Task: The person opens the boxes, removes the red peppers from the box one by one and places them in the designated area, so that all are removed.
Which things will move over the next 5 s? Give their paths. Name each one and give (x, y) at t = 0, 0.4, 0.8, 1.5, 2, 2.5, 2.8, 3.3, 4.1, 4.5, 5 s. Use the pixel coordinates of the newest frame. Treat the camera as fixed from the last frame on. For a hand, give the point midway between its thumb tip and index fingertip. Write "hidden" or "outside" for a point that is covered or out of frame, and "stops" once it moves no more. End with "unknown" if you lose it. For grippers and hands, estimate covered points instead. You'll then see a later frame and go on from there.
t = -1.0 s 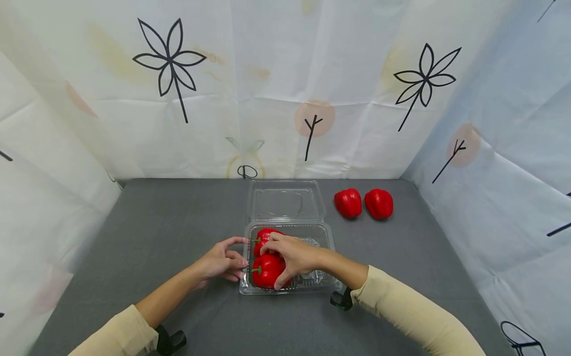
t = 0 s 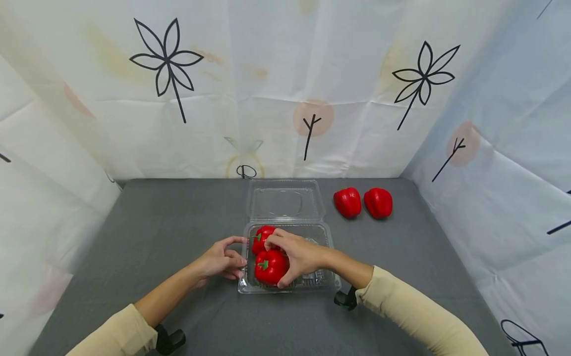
red bell pepper: (272, 268) (275, 265) (285, 263) (322, 232) (345, 227) (365, 229) (372, 230) (381, 231) stops
right hand: (269, 270) (273, 267) (282, 265) (320, 230) (346, 223) (366, 225) (373, 225) (383, 229) (388, 225) (387, 222) (349, 218)

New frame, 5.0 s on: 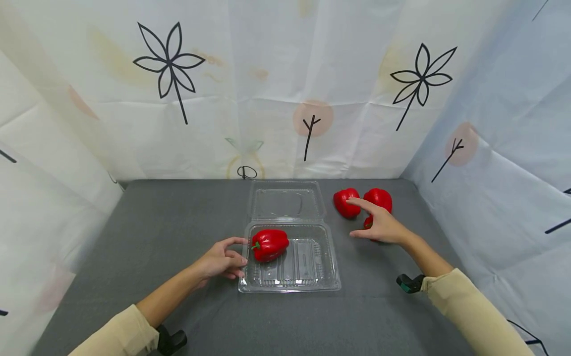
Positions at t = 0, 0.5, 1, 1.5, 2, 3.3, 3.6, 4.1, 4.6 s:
red bell pepper: (269, 245) (269, 245) (269, 245) (270, 246) (270, 251) (303, 233) (319, 222) (340, 216) (349, 218)
right hand: (349, 218) (307, 230) (284, 241) (273, 247) (268, 247) (306, 231) (322, 221) (344, 216) (354, 217)

